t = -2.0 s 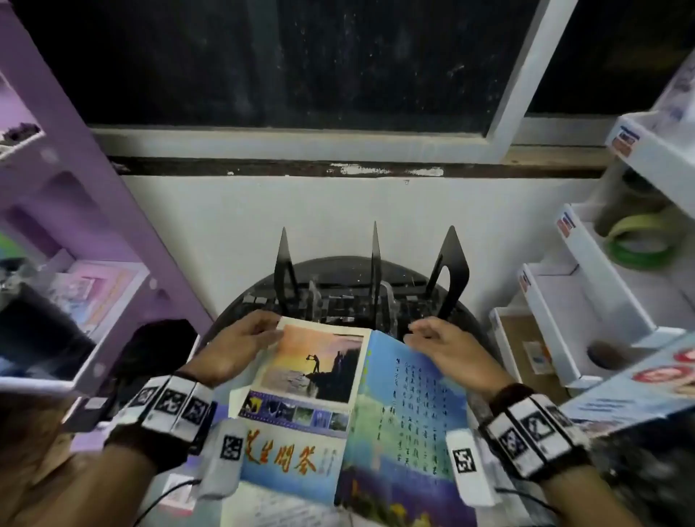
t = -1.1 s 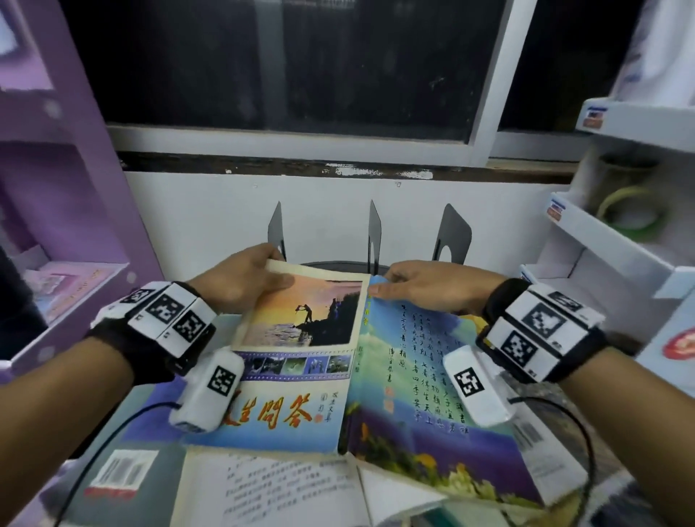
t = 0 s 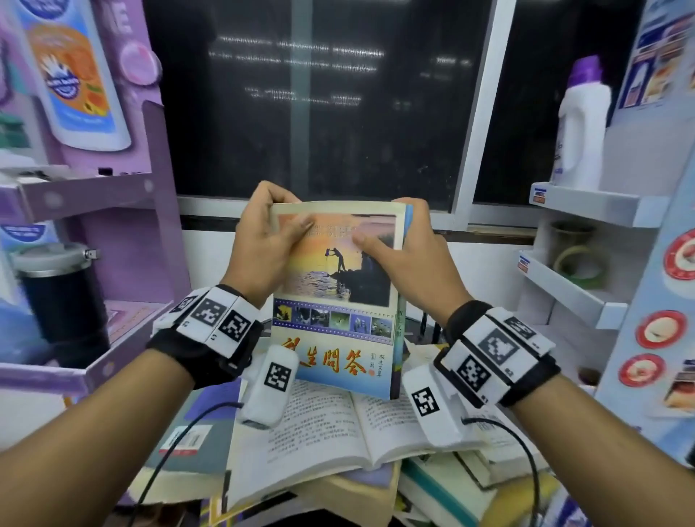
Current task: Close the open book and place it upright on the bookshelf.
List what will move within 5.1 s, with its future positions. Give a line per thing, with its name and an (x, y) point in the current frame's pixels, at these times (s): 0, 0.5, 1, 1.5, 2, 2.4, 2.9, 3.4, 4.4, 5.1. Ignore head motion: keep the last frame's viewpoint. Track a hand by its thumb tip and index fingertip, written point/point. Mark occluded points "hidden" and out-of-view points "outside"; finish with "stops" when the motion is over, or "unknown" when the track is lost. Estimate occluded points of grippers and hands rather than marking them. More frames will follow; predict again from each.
blue paperback with sunset picture cover: (338, 299) (371, 315) (395, 313) (392, 294) (339, 256) (311, 241) (295, 260) (280, 263) (271, 264) (294, 285)
left hand: (309, 211)/(296, 207) (336, 227)/(325, 209) (348, 226)/(349, 225) (352, 210)/(352, 208) (307, 233)/(308, 227) (292, 255)/(295, 257) (297, 263)/(299, 262) (292, 265)/(300, 262) (287, 274)/(293, 270) (291, 299)/(295, 300)
right hand: (358, 230)/(389, 208) (371, 247)/(388, 218) (386, 241)/(400, 212) (386, 238)/(377, 208) (364, 218)/(360, 200) (338, 217)/(338, 203) (319, 247)/(322, 231) (292, 255)/(300, 252) (289, 259)/(300, 254) (343, 292)/(353, 300)

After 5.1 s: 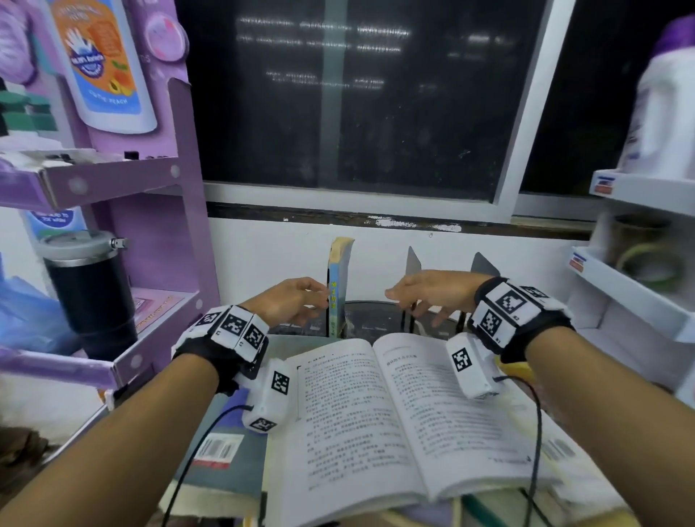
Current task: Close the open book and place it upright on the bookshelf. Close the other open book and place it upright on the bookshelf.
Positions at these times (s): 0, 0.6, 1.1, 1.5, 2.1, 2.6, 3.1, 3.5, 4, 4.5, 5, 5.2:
cream-yellow paperback: (397, 417) (391, 406) (390, 408) (391, 407) (399, 383) (399, 317) (399, 299) (397, 304) (371, 315) (369, 314) (371, 310) (377, 314)
left hand: (326, 297)/(330, 297) (324, 348)/(315, 353) (324, 368)/(307, 361) (325, 355)/(314, 338) (347, 304)/(339, 282) (358, 254)/(341, 227) (352, 248)/(335, 240) (366, 241)/(371, 242) (374, 234)/(395, 247) (371, 241)/(383, 241) (335, 230)/(349, 235) (339, 229)/(352, 237)
right hand: (385, 292)/(393, 299) (428, 348)/(435, 344) (431, 355)/(442, 346) (435, 353)/(445, 332) (470, 321)/(481, 298) (488, 263)/(488, 251) (477, 256)/(485, 241) (458, 257)/(455, 239) (387, 283)/(398, 239) (372, 275)/(405, 242) (379, 265)/(406, 222) (381, 271)/(413, 240)

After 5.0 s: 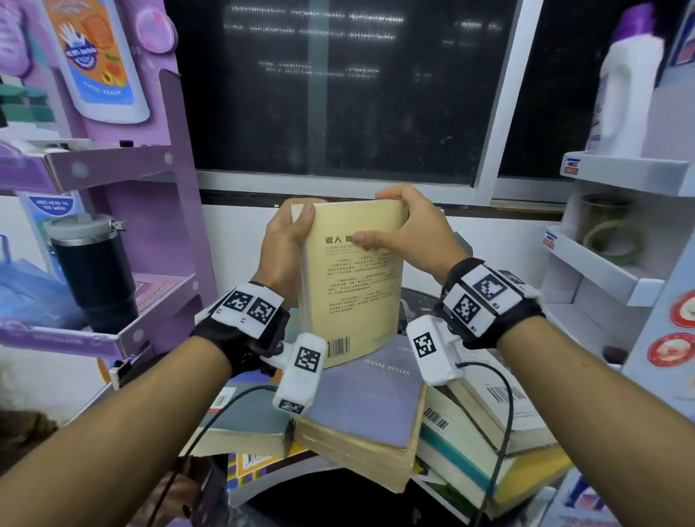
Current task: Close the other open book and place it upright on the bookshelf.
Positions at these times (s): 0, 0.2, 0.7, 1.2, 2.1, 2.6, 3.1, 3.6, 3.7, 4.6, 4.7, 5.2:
blue paperback with sunset picture cover: (323, 261) (323, 261) (323, 261) (323, 261) (323, 261) (325, 263) (317, 265) (314, 266) (315, 267) (310, 262) (311, 261) (306, 257)
cream-yellow paperback: (350, 280) (356, 283) (357, 290) (362, 293) (379, 269) (363, 250) (340, 265) (327, 269) (326, 268) (319, 263) stops
left hand: (312, 204)/(324, 209) (314, 203)/(326, 210) (335, 222)/(324, 211) (344, 227)/(339, 214) (324, 217)/(327, 213) (327, 228)/(329, 228) (319, 233)/(322, 229) (318, 231)/(321, 228) (319, 231)/(322, 228) (319, 230)/(322, 229) (320, 231)/(323, 228) (313, 237)/(312, 235)
right hand: (351, 235)/(377, 197) (353, 239)/(382, 213) (354, 226)/(372, 214) (375, 251)/(359, 215) (390, 224)/(387, 206) (374, 220)/(376, 203) (346, 240)/(354, 220) (323, 255)/(332, 228) (321, 260)/(330, 231) (315, 269)/(321, 231) (316, 270)/(323, 231) (316, 265)/(335, 234)

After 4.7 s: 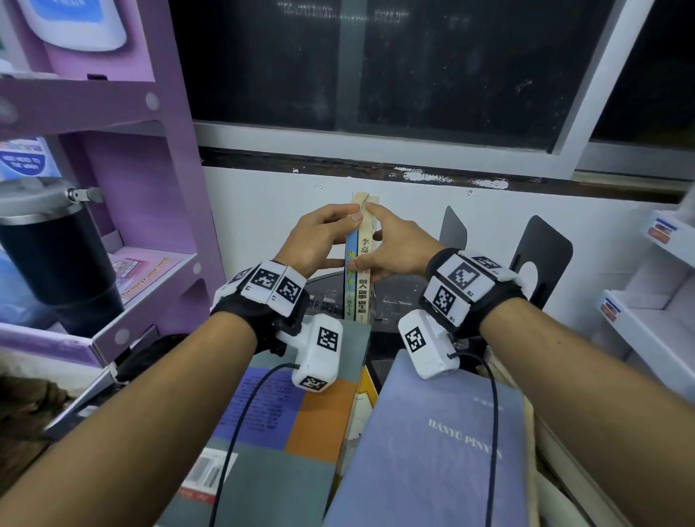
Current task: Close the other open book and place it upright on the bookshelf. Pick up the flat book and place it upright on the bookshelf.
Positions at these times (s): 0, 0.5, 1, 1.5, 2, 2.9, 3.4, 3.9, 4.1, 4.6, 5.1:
grey-green book with purple and orange squares: (280, 416) (280, 416) (280, 416) (280, 416) (270, 412) (260, 404) (235, 394) (266, 345) (251, 346) (241, 354) (258, 362)
left hand: (358, 214)/(361, 208) (351, 224)/(348, 218) (306, 279)/(297, 276) (283, 320)/(268, 324) (278, 347)/(254, 321) (261, 324)/(237, 306) (236, 276)/(230, 252) (244, 250)/(215, 211) (230, 253)/(215, 213) (216, 241)/(201, 203) (232, 203)/(240, 192)
right hand: (350, 267)/(360, 212) (353, 263)/(378, 218) (335, 305)/(369, 295) (319, 333)/(352, 313) (320, 353)/(354, 331) (315, 356)/(344, 325) (310, 290)/(340, 246) (343, 257)/(375, 192) (321, 257)/(363, 194) (267, 275)/(293, 193) (262, 273)/(281, 188)

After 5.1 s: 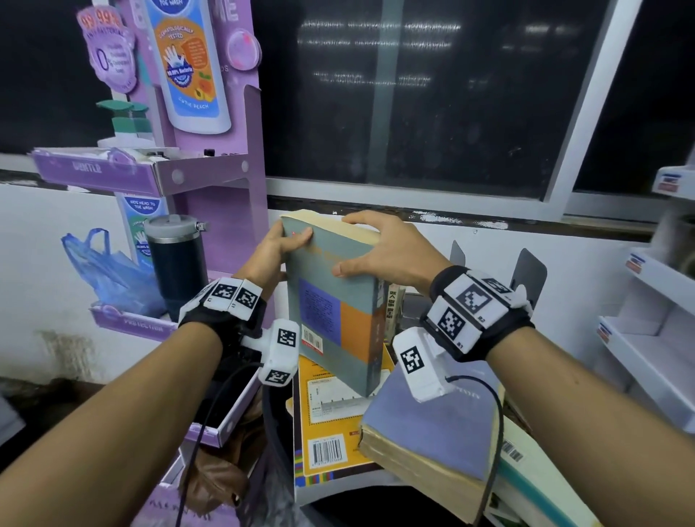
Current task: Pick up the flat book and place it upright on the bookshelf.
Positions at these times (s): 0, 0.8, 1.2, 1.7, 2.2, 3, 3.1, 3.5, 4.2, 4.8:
blue paperback with sunset picture cover: (382, 267) (382, 267) (382, 267) (382, 267) (387, 280) (379, 279) stops
cream-yellow paperback: (392, 306) (392, 306) (392, 306) (392, 306) (400, 279) (390, 280) stops
grey-green book with purple and orange squares: (335, 302) (368, 275) (464, 283) (511, 277) (471, 252) (418, 266) (415, 268) (415, 273) (411, 275) (403, 275)
left hand: (314, 228)/(314, 223) (343, 184)/(340, 169) (420, 174)/(406, 170) (403, 215)/(392, 212) (410, 240)/(383, 235) (393, 248)/(388, 243) (390, 248)/(386, 243) (396, 244)/(381, 233) (391, 245)/(379, 233) (387, 246)/(376, 232)
right hand: (332, 265)/(341, 220) (376, 219)/(391, 197) (460, 207)/(480, 188) (502, 202)/(527, 189) (466, 203)/(486, 195) (413, 233)/(423, 227) (409, 236)/(419, 229) (405, 248)/(417, 239) (388, 277)/(406, 235) (382, 272)/(399, 238)

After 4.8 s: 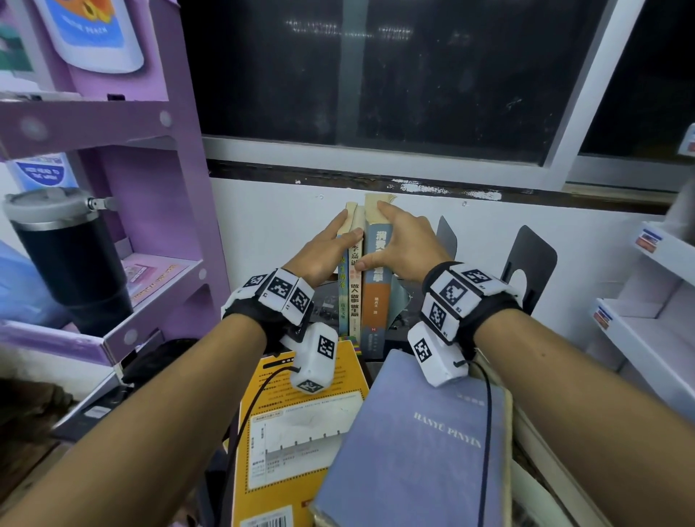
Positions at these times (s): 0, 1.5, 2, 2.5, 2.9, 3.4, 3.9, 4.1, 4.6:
blue paperback with sunset picture cover: (343, 276) (351, 244) stops
cream-yellow paperback: (355, 277) (370, 319) stops
grey-green book with purple and orange squares: (377, 277) (390, 238) stops
thick lavender Hanyu Pinyin book: (418, 443) (418, 443) (423, 438) (419, 444) (417, 415) (379, 343) (363, 351) (356, 353) (342, 362)
left hand: (359, 227)/(345, 208) (384, 327)/(363, 315) (422, 410)/(389, 394) (405, 430)/(395, 419) (399, 402)/(370, 340) (361, 358)/(345, 265) (363, 331)/(326, 273) (369, 331)/(315, 278) (279, 264)/(327, 279)
right hand: (352, 264)/(374, 216) (427, 348)/(460, 349) (467, 392)/(507, 401) (467, 450)/(491, 447) (467, 424)/(486, 416) (408, 341)/(462, 286) (404, 327)/(430, 296) (398, 319)/(417, 282) (365, 317)/(393, 273)

